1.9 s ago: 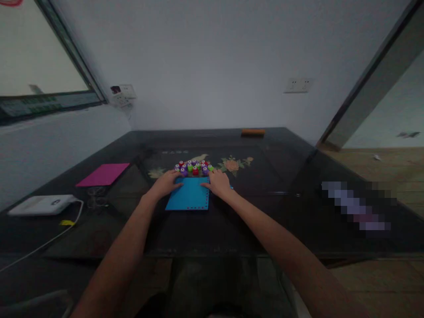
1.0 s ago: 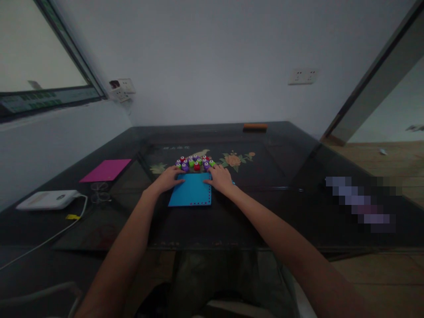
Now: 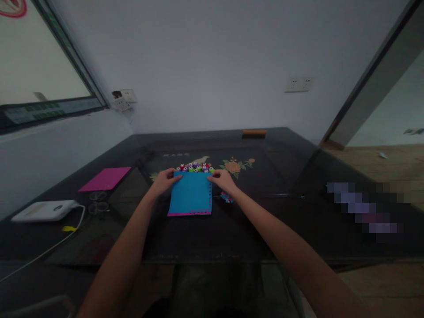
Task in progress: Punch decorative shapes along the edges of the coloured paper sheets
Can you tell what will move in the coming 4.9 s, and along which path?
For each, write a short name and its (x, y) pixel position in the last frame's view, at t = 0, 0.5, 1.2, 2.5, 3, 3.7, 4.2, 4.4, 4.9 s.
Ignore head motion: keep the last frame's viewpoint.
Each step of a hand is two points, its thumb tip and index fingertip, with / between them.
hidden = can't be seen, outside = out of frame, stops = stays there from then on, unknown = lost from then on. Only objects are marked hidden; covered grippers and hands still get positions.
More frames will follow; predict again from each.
blue paper sheet with punched edges: (192, 192) (198, 183) (206, 172) (205, 173) (205, 172) (204, 173) (195, 165) (191, 162) (167, 155)
left hand: (183, 177)/(180, 176) (185, 171)/(185, 170) (200, 186)/(200, 187) (201, 191)/(202, 180) stops
right hand: (207, 178)/(211, 180) (212, 175)/(216, 177) (220, 166)/(224, 168) (220, 166)/(223, 168) (220, 166)/(223, 168) (222, 165)/(222, 167) (225, 160)/(220, 166) (225, 161)/(220, 167) (213, 167)/(213, 170)

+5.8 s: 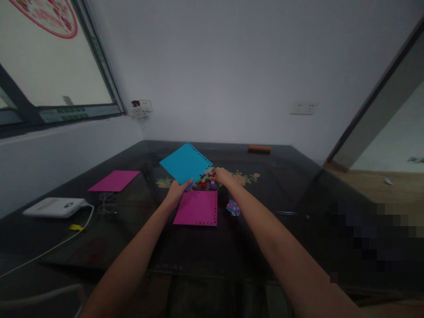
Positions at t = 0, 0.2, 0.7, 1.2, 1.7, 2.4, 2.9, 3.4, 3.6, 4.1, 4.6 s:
blue paper sheet with punched edges: (186, 163) (187, 164) (201, 166) (224, 169) (227, 168) (228, 169) (230, 170) (231, 172) stops
purple craft punch: hidden hidden (233, 182) (241, 194) (243, 194) stops
left hand: (194, 180)/(193, 182) (194, 181)/(193, 183) (207, 184)/(204, 182) (234, 191)/(232, 190) (233, 191)/(230, 194) (233, 191)/(230, 192) (234, 193)/(231, 190) (235, 195)/(233, 191) stops
right hand: (207, 180)/(211, 177) (208, 180)/(212, 178) (233, 182)/(236, 181) (240, 199)/(241, 191) (243, 195)/(242, 192) (244, 195)/(243, 191) (243, 196)/(245, 193) (242, 198)/(244, 194) stops

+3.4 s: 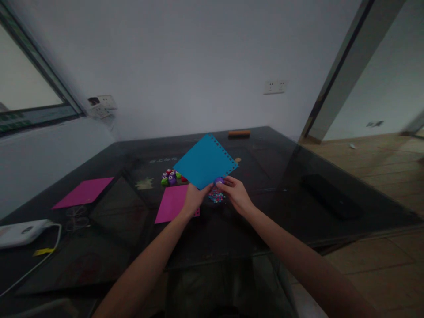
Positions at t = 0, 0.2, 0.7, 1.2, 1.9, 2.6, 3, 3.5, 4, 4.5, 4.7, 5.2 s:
blue paper sheet with punched edges: (206, 162) (206, 162) (206, 163) (207, 163) (207, 163) (207, 163) (208, 165) (206, 164) (201, 161) (195, 159) stops
right hand: (217, 185)/(220, 181) (217, 185)/(220, 182) (217, 184)/(220, 183) (217, 184)/(220, 184) (217, 184)/(220, 184) (217, 184)/(221, 184) (216, 184)/(219, 182) (215, 184)/(217, 181) (216, 184)/(217, 179) (222, 176)/(218, 183) (221, 176)/(218, 185) (219, 180)/(218, 187)

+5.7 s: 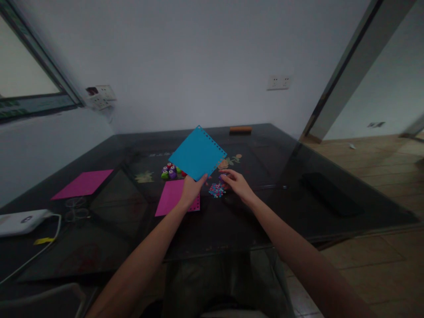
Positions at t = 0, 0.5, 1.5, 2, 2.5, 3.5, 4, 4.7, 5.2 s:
blue paper sheet with punched edges: (198, 154) (200, 155) (207, 158) (213, 160) (221, 164) (238, 176) (260, 173) (263, 187) (261, 188)
purple craft punch: (223, 178) (226, 175) (256, 161) stops
left hand: (208, 174)/(208, 175) (207, 174)/(207, 178) (212, 177)/(210, 183) (214, 179)/(210, 182) (218, 183)/(214, 187) (224, 186)/(220, 193) (234, 198)/(237, 199) (250, 210)/(254, 197) (248, 207)/(251, 199)
right hand: (221, 176)/(219, 173) (222, 180)/(222, 171) (254, 162)/(256, 160) (257, 162)/(257, 159) (252, 161)/(248, 161) (254, 173)/(255, 173) (274, 171)/(275, 169) (274, 182)/(274, 178) (273, 182)/(270, 173)

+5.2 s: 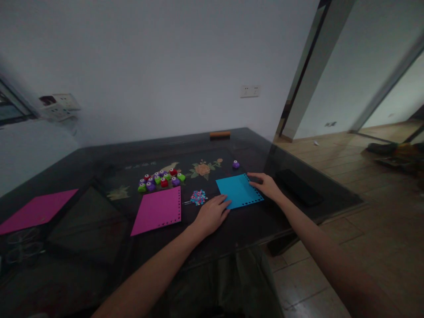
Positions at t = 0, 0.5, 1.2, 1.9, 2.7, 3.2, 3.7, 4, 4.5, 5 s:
left hand: (229, 210)/(232, 202) (228, 211)/(231, 203) (227, 211)/(232, 202) (227, 211)/(232, 204) (185, 188)/(191, 183) (147, 192)/(151, 189) (158, 202)/(157, 192) (158, 203)/(157, 192) (158, 203)/(154, 192) (149, 197)/(146, 192)
right hand: (250, 183)/(247, 175) (250, 186)/(245, 178) (259, 179)/(257, 177) (258, 181)/(256, 179) (252, 177)/(250, 176) (183, 181)/(182, 178) (170, 200)/(175, 187) (172, 199)/(175, 188) (175, 196)/(175, 187) (175, 194)/(177, 192)

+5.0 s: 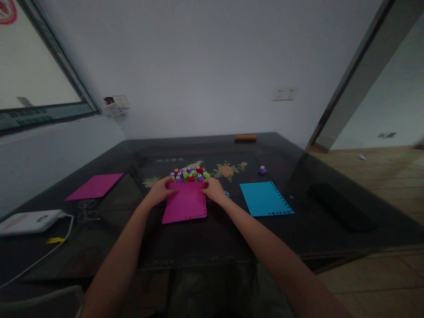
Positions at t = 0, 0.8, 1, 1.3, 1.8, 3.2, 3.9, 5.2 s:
pink paper sheet with punched edges: (186, 201) (186, 192) (189, 185) (197, 176) (218, 169) (227, 173) (230, 170) (235, 167)
green craft punch: (172, 180) (172, 180) (172, 180) (172, 180) (172, 180) (172, 180) (172, 180) (195, 173)
left hand: (178, 190)/(176, 185) (176, 177)/(175, 177) (180, 178)/(181, 176) (190, 184)/(189, 190) (209, 180)/(206, 190) (207, 176)/(207, 183) (172, 177)/(172, 176) (199, 175)/(195, 170)
right hand: (201, 190)/(203, 189) (197, 191)/(199, 190) (200, 185)/(201, 184) (207, 175)/(207, 173) (223, 181)/(222, 177) (229, 186)/(229, 181) (232, 184)/(232, 178) (235, 180)/(235, 175)

